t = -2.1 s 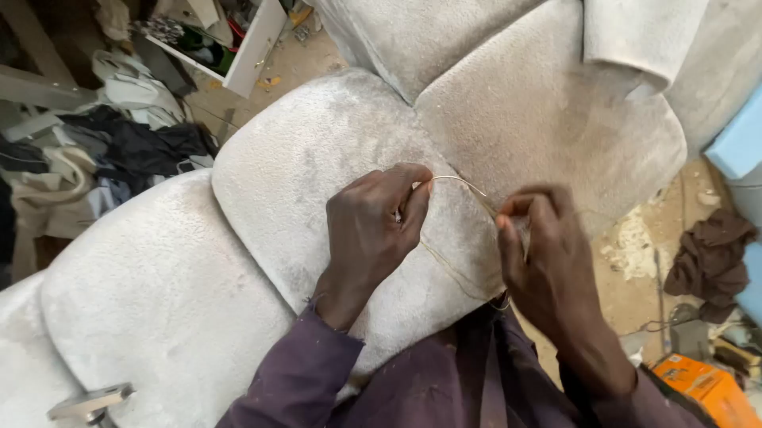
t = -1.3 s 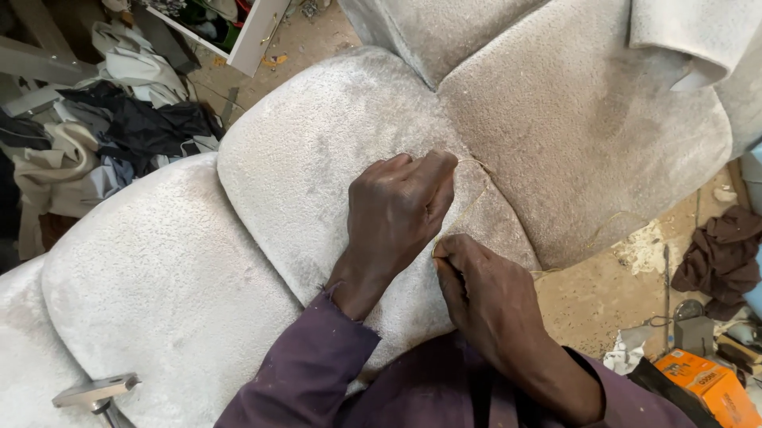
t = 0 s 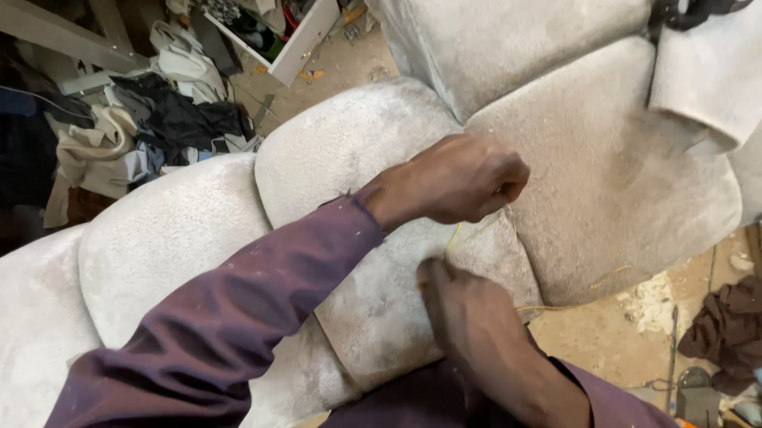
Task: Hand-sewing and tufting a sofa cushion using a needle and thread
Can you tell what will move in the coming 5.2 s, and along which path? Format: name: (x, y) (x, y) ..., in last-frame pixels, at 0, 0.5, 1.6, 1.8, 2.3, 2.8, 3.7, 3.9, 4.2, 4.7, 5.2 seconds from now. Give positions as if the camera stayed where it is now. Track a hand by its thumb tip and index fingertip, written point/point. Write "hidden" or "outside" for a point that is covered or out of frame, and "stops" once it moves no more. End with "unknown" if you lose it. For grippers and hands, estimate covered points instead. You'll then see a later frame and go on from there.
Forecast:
curved metal needle: (506, 201) (513, 212) (507, 210) (510, 215) (527, 287) (553, 403) (445, 235) (506, 264) (513, 269) (488, 214) (516, 198)
yellow thread: (452, 240) (452, 252) (455, 269) (457, 272) (420, 286) (542, 275) (477, 336) (470, 333) (472, 335) (436, 292) (465, 243)
left hand: (500, 183)/(497, 202) (486, 183)/(495, 189) (500, 188)/(492, 187) (501, 183)/(490, 191) (549, 286)/(567, 269) outside (440, 244)/(447, 229) (501, 245)/(496, 250) (490, 255)/(502, 251) (454, 205)/(465, 203) (491, 180)/(478, 195)
right hand: (428, 291)/(434, 282) (427, 349)/(423, 320) (521, 238)/(516, 242) (544, 234)/(532, 244) (590, 279)/(588, 297) (555, 312)/(499, 301) (563, 264)/(577, 236) (559, 244)/(563, 239) (559, 241)/(560, 246) (448, 291)/(447, 291) (426, 278)/(431, 278)

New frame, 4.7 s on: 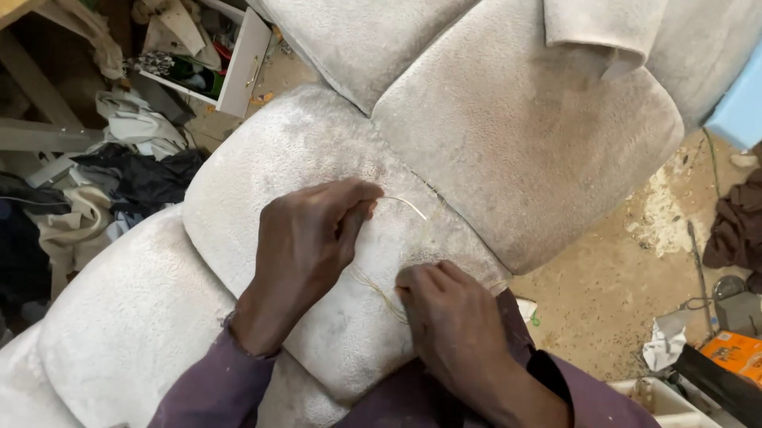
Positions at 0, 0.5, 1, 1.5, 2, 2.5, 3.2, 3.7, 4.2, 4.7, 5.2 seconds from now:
curved metal needle: (405, 202) (425, 179) (433, 185) (426, 179) (427, 189) (437, 197) (443, 202) (436, 219) (429, 238) (421, 258) (411, 194)
yellow thread: (381, 294) (399, 236) (403, 236) (403, 239) (379, 233) (410, 291) (412, 290) (406, 251) (435, 242) (481, 298) (445, 285)
left hand: (367, 203)/(379, 198) (394, 169)/(387, 187) (411, 174)/(409, 185) (395, 161)/(391, 194) (383, 176)/(398, 196) (386, 194)/(399, 211) (428, 185)/(417, 172) (525, 294)/(536, 264) (559, 413)/(569, 422) (378, 261)/(406, 236) (405, 204)/(406, 208)
right hand: (402, 288)/(402, 287) (380, 279)/(386, 278) (382, 279)/(387, 277) (381, 275)/(387, 280) (383, 277)/(390, 278) (342, 386)/(350, 353) (464, 229)/(462, 223) (551, 285)/(555, 292) (584, 259)/(543, 264) (636, 219)/(650, 201) (487, 195)/(493, 195)

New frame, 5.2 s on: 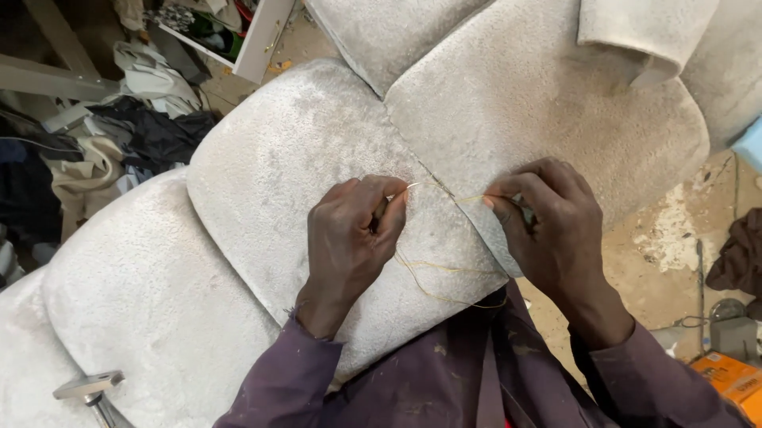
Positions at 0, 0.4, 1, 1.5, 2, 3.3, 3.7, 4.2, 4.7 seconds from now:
curved metal needle: (412, 185) (420, 183) (424, 181) (443, 177) (445, 185) (432, 189) (442, 178) (474, 212) (463, 207)
yellow thread: (435, 279) (424, 271) (428, 273) (436, 247) (426, 243) (419, 249) (431, 244) (430, 247) (432, 252)
left hand: (404, 195)/(405, 199) (403, 193)/(404, 197) (407, 190)/(409, 191) (417, 159)/(414, 169) (408, 168)/(421, 172) (405, 173)/(402, 178) (418, 163)/(409, 167) (453, 186)/(444, 186) (445, 186)/(429, 188)
right hand: (489, 194)/(496, 194) (487, 187)/(498, 191) (490, 188)/(502, 194) (491, 187)/(499, 193) (463, 283)/(461, 285) (495, 211)/(494, 195) (458, 189)/(461, 180) (469, 199)/(470, 189) (472, 230)/(466, 218)

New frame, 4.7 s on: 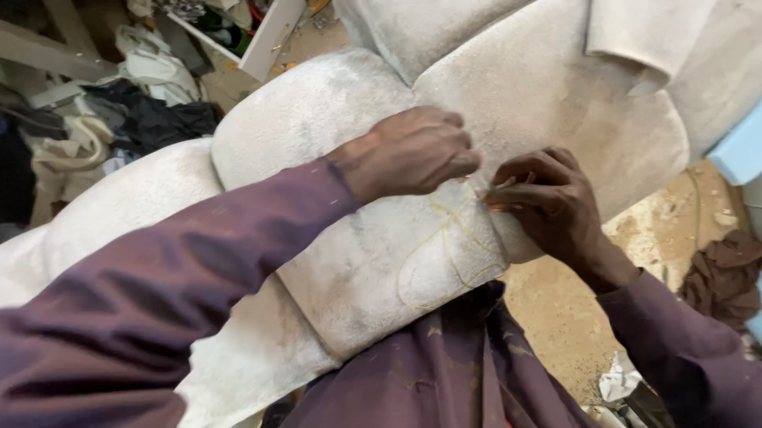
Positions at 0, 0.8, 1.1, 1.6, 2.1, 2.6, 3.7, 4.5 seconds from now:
curved metal needle: (481, 190) (467, 295) (459, 351) (252, 303) (74, 262) (264, 219) (465, 156) (475, 169)
yellow thread: (448, 232) (480, 210) (481, 275) (405, 311) (354, 253) (419, 251) (426, 260) (475, 210)
left hand: (464, 170)/(448, 172) (528, 297)/(525, 294) (497, 404)/(490, 421) outside (109, 263)/(125, 260) (291, 233)/(304, 232) (446, 157)/(447, 157) (446, 158)/(447, 171)
right hand: (488, 211)/(484, 199) (562, 306)/(540, 307) (498, 266)/(462, 260) (490, 235)/(466, 232) (493, 226)/(461, 229) (521, 291)/(491, 289) (430, 262)/(418, 273) (404, 248)/(399, 254)

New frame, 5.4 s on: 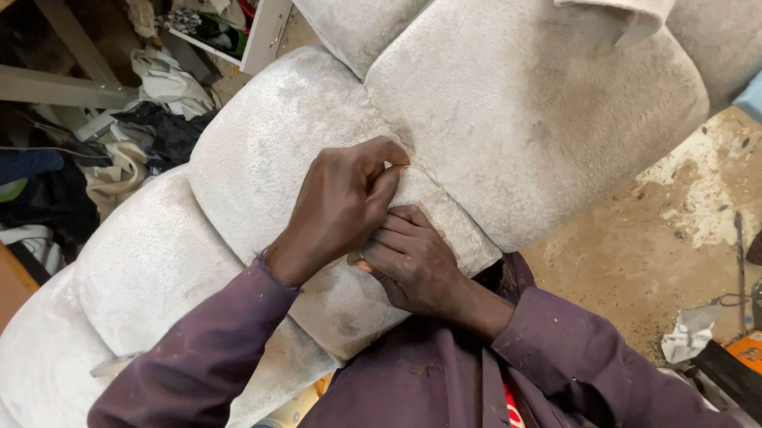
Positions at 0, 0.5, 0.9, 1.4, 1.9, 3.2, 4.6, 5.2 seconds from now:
curved metal needle: (412, 168) (419, 174) (415, 167) (409, 157) (422, 161) (421, 171) (419, 178) (449, 212)
yellow thread: (431, 196) (424, 203) (395, 223) (357, 249) (346, 258) (328, 265) hidden (357, 297)
left hand: (394, 170)/(406, 167) (395, 170)/(406, 174) (397, 186)/(406, 171) (376, 161)/(394, 154) (385, 163)/(384, 173) (398, 165)/(406, 171) (385, 173)/(384, 189) (419, 169)/(399, 205)
right hand: (354, 264)/(363, 258) (354, 266)/(362, 260) (351, 269)/(370, 262) (353, 264)/(367, 261) (357, 260)/(362, 259) (347, 261)/(359, 257) (389, 404)/(355, 361) (497, 209)/(481, 185)

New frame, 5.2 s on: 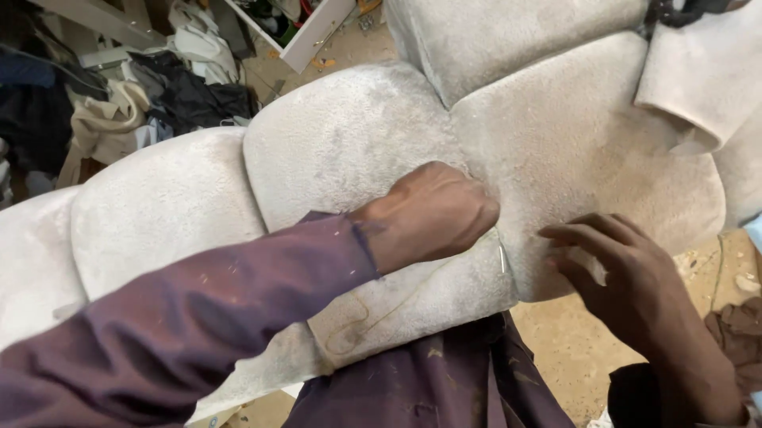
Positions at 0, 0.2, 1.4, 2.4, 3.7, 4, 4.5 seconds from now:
curved metal needle: (501, 252) (499, 242) (534, 334) (490, 226) (497, 223) stops
yellow thread: (387, 309) (393, 308) (498, 290) (490, 308) (479, 300) (480, 300) (461, 277)
left hand: (484, 205)/(453, 232) (476, 189)/(452, 211) (552, 387)/(556, 409) (471, 231)/(475, 223) (469, 224)/(479, 221) (469, 224)/(480, 224) (467, 207)/(469, 209)
right hand: (547, 262)/(538, 236) (518, 268)/(510, 242) (536, 305)/(498, 291) (539, 263)/(547, 242) (535, 233)/(539, 235) (535, 239)/(540, 239) (470, 304)/(477, 300)

